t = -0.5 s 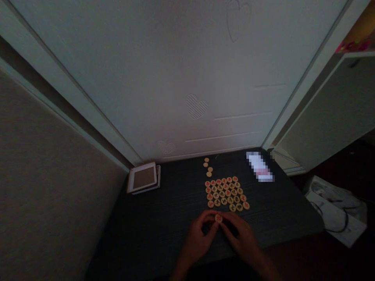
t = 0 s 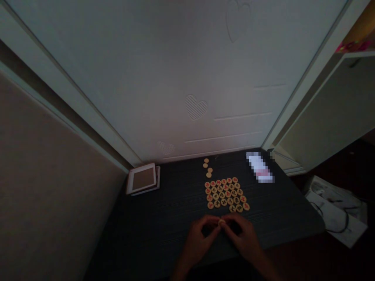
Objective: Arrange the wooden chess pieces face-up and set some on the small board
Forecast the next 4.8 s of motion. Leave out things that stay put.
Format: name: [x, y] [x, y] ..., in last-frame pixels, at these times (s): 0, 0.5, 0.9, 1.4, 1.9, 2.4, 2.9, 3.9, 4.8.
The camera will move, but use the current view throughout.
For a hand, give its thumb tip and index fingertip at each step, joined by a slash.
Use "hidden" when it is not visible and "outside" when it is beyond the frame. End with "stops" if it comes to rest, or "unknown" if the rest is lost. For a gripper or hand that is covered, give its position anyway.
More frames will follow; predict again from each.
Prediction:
round wooden chess piece, red character: [221, 222] [221, 221] [222, 222] [224, 221] [225, 220] [225, 213] [225, 210] stops
round wooden chess piece, red character: [209, 175] [209, 175] [209, 175] [209, 175] [209, 175] [209, 175] [209, 175] [209, 175] [207, 194]
left hand: [221, 227]/[222, 223] [222, 225]/[223, 220] [222, 227]/[224, 223] [219, 226]/[222, 223] [221, 229]/[228, 222] [220, 226]/[226, 221] [219, 226]/[225, 222] [210, 184]/[213, 180] [208, 197]/[209, 191]
right hand: [222, 224]/[221, 222] [224, 222]/[220, 219] [225, 223]/[223, 222] [227, 222]/[223, 222] [232, 232]/[224, 225] [233, 230]/[224, 217] [233, 231]/[224, 216] [240, 223]/[232, 214] [239, 224]/[233, 215]

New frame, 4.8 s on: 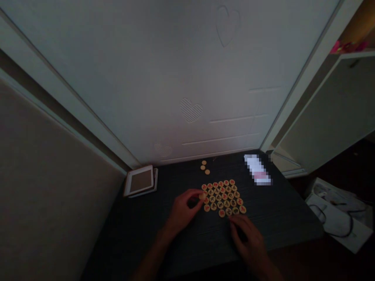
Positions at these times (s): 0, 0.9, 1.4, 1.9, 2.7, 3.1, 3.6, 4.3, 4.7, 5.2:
round wooden chess piece, red character: [203, 197] [213, 231] [214, 230] [211, 227] [213, 230] [213, 230] [213, 230] [216, 228] [216, 231] [215, 229]
left hand: [203, 200]/[205, 194] [215, 234]/[215, 231] [213, 229]/[215, 225] [210, 228]/[211, 225] [213, 229]/[216, 228] [212, 228]/[215, 227] [212, 227]/[215, 228] [214, 231]/[217, 229] [218, 236]/[219, 230] [216, 235]/[216, 225]
right hand: [234, 228]/[228, 219] [218, 238]/[212, 231] [216, 238]/[212, 228] [218, 237]/[213, 227] [217, 239]/[214, 227] [217, 239]/[213, 228] [217, 239]/[213, 229] [217, 234]/[215, 228] stops

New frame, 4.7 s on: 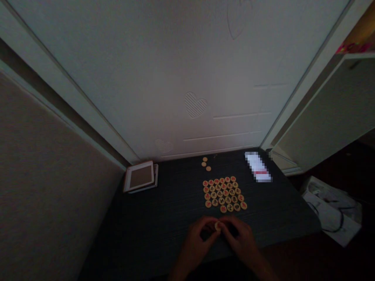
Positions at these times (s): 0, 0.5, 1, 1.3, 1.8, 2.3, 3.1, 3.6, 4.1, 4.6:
round wooden chess piece, red character: [218, 226] [217, 224] [216, 221] [216, 221] [214, 219] [214, 217] [216, 210] stops
round wooden chess piece, red character: [209, 169] [209, 169] [209, 169] [209, 169] [209, 169] [209, 169] [209, 169] [209, 169] [209, 169] [199, 173]
left hand: [220, 230]/[221, 225] [218, 230]/[218, 220] [217, 228]/[217, 217] [217, 227]/[218, 216] [215, 225]/[215, 216] [213, 224]/[216, 215] [213, 217]/[220, 213] [213, 217]/[219, 212] [201, 174]/[207, 169] [199, 178]/[203, 175]
right hand: [220, 227]/[218, 224] [220, 227]/[218, 223] [221, 227]/[217, 220] [221, 228]/[215, 220] [225, 225]/[219, 221] [228, 227]/[221, 221] [228, 226]/[222, 222] [229, 226]/[222, 222] [230, 224]/[223, 220] [231, 224]/[225, 220]

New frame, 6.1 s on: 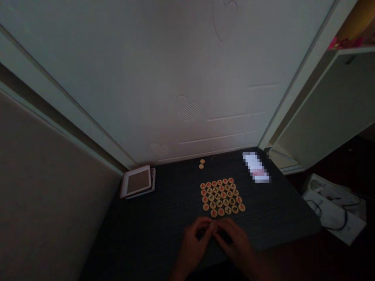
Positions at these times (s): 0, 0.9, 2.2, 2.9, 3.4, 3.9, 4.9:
round wooden chess piece, red character: [213, 225] [213, 224] [215, 226] [205, 221] [206, 219] [206, 215] [207, 215]
left hand: [215, 226]/[215, 224] [214, 228]/[214, 222] [217, 233]/[218, 224] [203, 228]/[206, 218] [202, 227]/[210, 220] [203, 224]/[211, 219] [204, 174]/[202, 167]
right hand: [216, 235]/[212, 226] [218, 231]/[213, 221] [217, 229]/[217, 227] [220, 226]/[217, 226] stops

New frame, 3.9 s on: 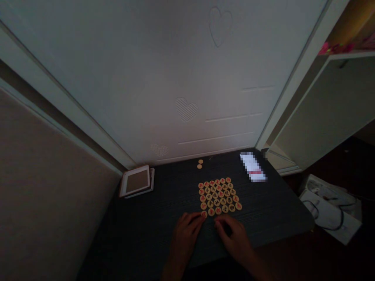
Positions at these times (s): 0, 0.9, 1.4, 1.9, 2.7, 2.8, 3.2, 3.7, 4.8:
round wooden chess piece, black character: [199, 166] [199, 166] [196, 171] [212, 229] [211, 230] [211, 228] [210, 227] [209, 225] [234, 181]
left hand: [201, 222]/[208, 217] [202, 173]/[199, 166] [201, 171]/[199, 165] [210, 233]/[212, 230] [209, 227]/[211, 227] [211, 229]/[211, 227] [209, 225]/[208, 227] [209, 229]/[211, 221] [208, 228]/[210, 227]
right hand: [217, 223]/[214, 225] [218, 223]/[215, 224] [218, 223]/[214, 225] [217, 231]/[212, 224] [212, 237]/[208, 228] [213, 237]/[208, 227] [214, 236]/[209, 225] [214, 234]/[208, 221] [236, 184]/[235, 181]

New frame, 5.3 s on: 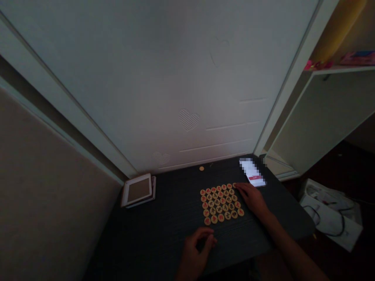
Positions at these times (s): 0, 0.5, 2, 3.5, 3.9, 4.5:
round wooden chess piece, black character: [202, 168] [202, 168] [209, 233] [209, 231] [208, 234] [199, 224]
left hand: [213, 235]/[214, 234] [205, 207]/[208, 212] [212, 238]/[211, 231] [211, 236]/[211, 226] [211, 240]/[210, 231] [199, 229]/[200, 222]
right hand: [239, 189]/[234, 186] [244, 210]/[240, 202] [217, 237]/[210, 230] [216, 239]/[207, 228] [213, 242]/[207, 235] [214, 239]/[208, 238]

